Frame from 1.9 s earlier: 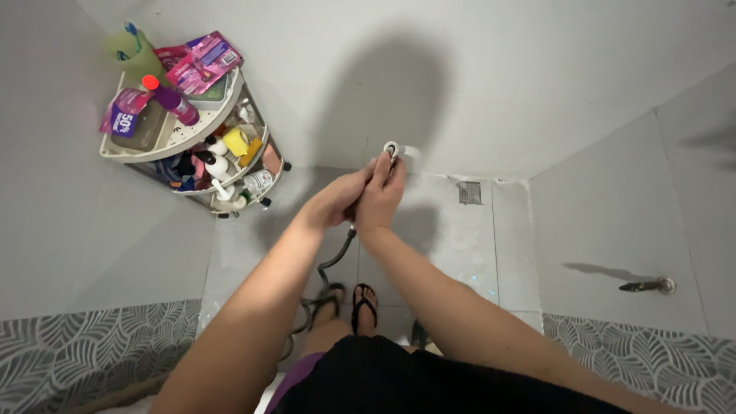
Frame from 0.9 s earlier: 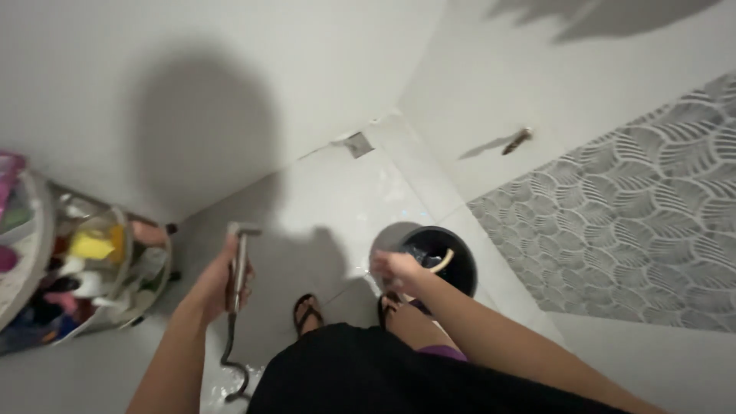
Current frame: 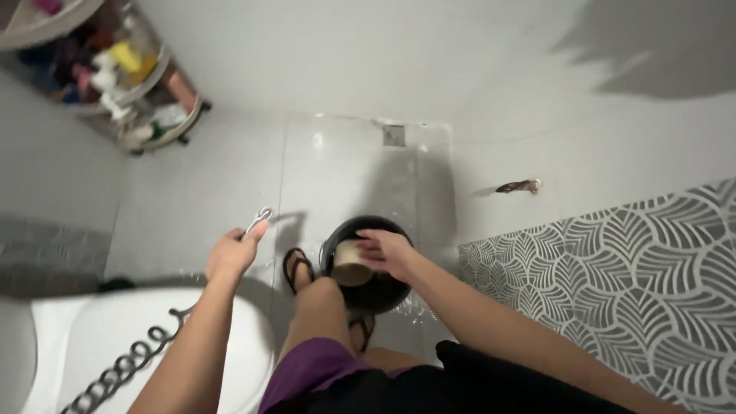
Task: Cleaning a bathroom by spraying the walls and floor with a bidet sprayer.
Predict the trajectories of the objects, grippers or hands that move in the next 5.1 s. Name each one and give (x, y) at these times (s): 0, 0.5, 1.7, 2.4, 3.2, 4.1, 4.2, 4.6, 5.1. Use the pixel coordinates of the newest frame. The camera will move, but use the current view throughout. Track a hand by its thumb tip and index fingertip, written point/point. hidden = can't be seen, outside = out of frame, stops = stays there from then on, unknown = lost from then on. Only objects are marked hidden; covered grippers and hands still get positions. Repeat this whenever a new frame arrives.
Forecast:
chrome bidet sprayer with coiled hose: (255, 223) (251, 270) (296, 408) outside outside (296, 327) (281, 321) (266, 319) (260, 293)
left hand: (266, 225)/(239, 232) (259, 273)/(236, 278) (313, 413)/outside outside outside (300, 332)/(300, 344) (289, 328)/(291, 341) (273, 323)/(263, 329) (268, 296)/(249, 306)
right hand: (368, 232)/(358, 234) (286, 250)/(274, 253) (321, 325)/(298, 340) (362, 357)/(340, 365) (417, 352)/(402, 357) (386, 299)/(375, 304) (372, 292)/(365, 298) (342, 284)/(333, 291) (322, 273)/(309, 281)

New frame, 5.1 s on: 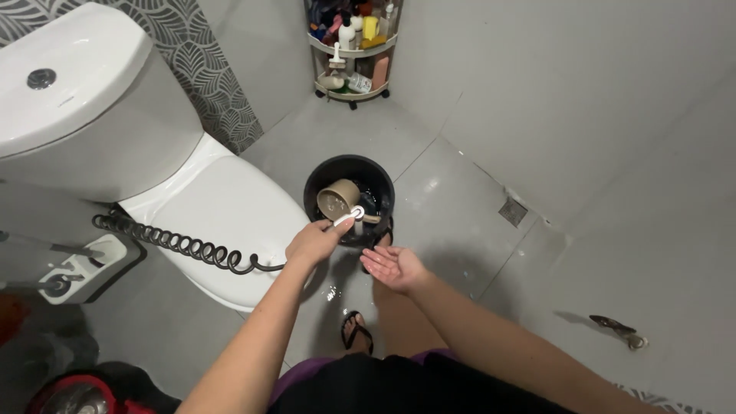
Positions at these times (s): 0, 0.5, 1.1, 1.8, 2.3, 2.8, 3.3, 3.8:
chrome bidet sprayer with coiled hose: (345, 219) (378, 182) (367, 119) (365, 104) (370, 180) (340, 286) outside (348, 398)
left hand: (352, 221)/(329, 224) (386, 179)/(358, 188) (378, 113)/(351, 133) (376, 99)/(350, 118) (369, 181)/(361, 189) (319, 263)/(325, 263) (336, 328)/(341, 329) (351, 410)/outside
right hand: (389, 249)/(375, 248) (390, 168)/(379, 174) (401, 142)/(392, 149) (402, 126)/(392, 131) (371, 167)/(360, 178) (340, 252)/(329, 269) (344, 409)/outside (354, 362)/(339, 369)

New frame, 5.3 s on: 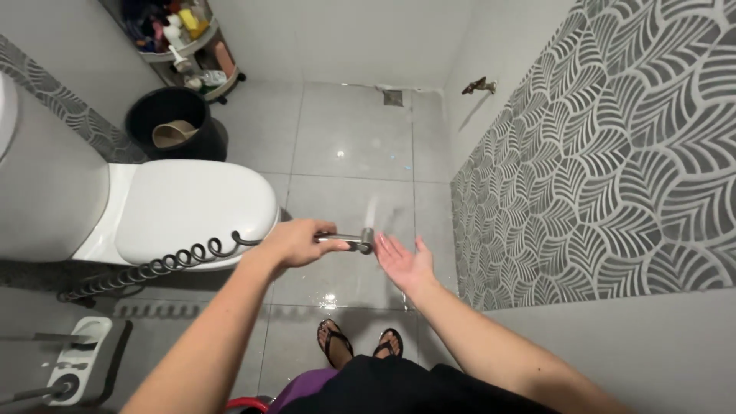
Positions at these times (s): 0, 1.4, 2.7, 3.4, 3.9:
chrome bidet sprayer with coiled hose: (344, 239) (394, 244) (335, 234) (362, 224) (401, 230)
left hand: (347, 247)/(332, 234) (399, 253)/(386, 235) (337, 247)/(321, 230) (365, 236)/(349, 218) (401, 240)/(389, 220)
right hand: (419, 236)/(387, 234) (443, 239)/(414, 230) (390, 231)/(374, 230) (400, 232)/(381, 232) (405, 231)/(409, 238)

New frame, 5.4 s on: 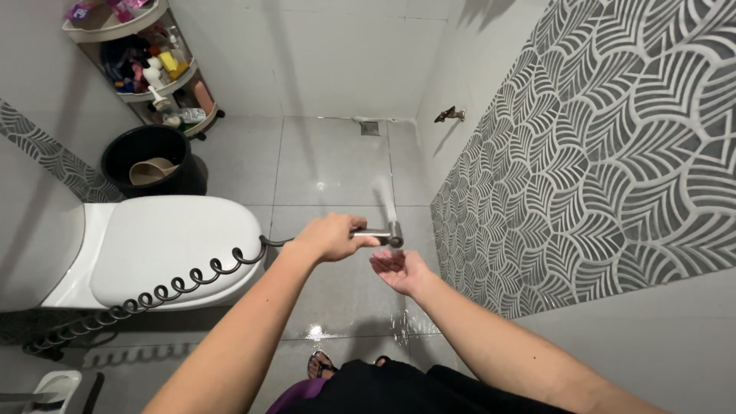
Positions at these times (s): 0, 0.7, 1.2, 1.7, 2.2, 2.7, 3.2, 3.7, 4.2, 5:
chrome bidet sprayer with coiled hose: (375, 235) (321, 222) (390, 199) (425, 134) (406, 55) outside outside outside outside outside
left hand: (378, 243)/(359, 234) (323, 231)/(308, 216) (392, 208)/(380, 200) (426, 139)/(415, 144) (408, 59)/(399, 80) outside outside outside outside outside
right hand: (397, 253)/(386, 253) (383, 256)/(369, 254) (385, 244)/(373, 241) (408, 230)/(397, 228) (423, 197)/(410, 197) (405, 124)/(395, 125) (385, 104)/(376, 106) (397, 102)/(387, 108) (384, 85)/(376, 94) (363, 78)/(356, 84)

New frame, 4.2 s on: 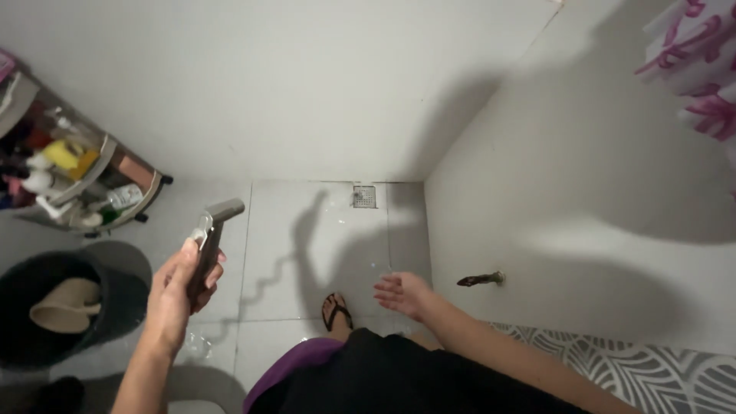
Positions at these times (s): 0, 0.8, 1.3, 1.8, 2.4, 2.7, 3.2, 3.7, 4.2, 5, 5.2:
chrome bidet sprayer with coiled hose: (207, 247) (208, 237) (214, 216) (217, 212) (194, 209) (221, 203) (203, 203) (249, 315) outside outside outside
left hand: (187, 241)/(220, 262) (187, 222)/(220, 248) (194, 207)/(225, 231) (197, 204)/(228, 229) (173, 204)/(209, 227) (206, 199)/(231, 222) (201, 210)/(214, 221) (245, 339)/(254, 338) outside outside outside
right hand: (396, 275)/(383, 279) (363, 250)/(352, 255) (365, 232)/(351, 235) (363, 223)/(349, 228) (351, 200)/(337, 204) (362, 206)/(349, 208) (325, 204)/(306, 206) (315, 231)/(254, 237) outside outside outside

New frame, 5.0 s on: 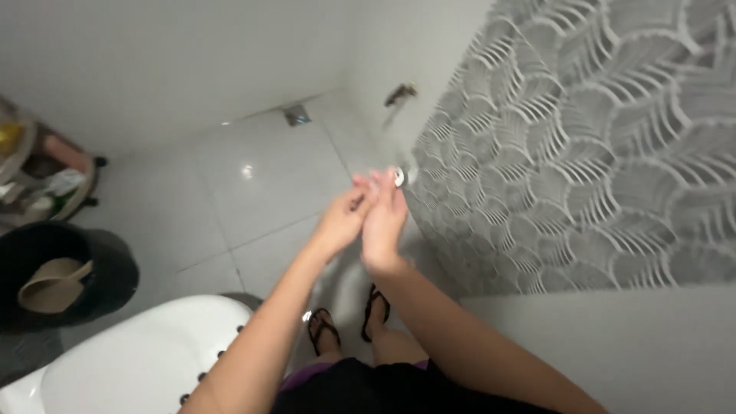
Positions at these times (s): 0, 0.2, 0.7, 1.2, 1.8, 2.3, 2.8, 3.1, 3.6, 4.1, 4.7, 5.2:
chrome bidet sprayer with coiled hose: (377, 191) (409, 251) (435, 412) (406, 374) outside outside outside outside outside outside outside outside
left hand: (371, 194)/(379, 197) (406, 247)/(409, 258) (412, 284)/(418, 298) (384, 274)/(384, 283) (350, 320)/(343, 313) outside/(241, 406) outside outside outside outside outside outside
right hand: (392, 174)/(371, 175) (434, 230)/(408, 234) (459, 376)/(434, 388) (409, 349)/(398, 361) outside outside outside outside outside outside outside outside

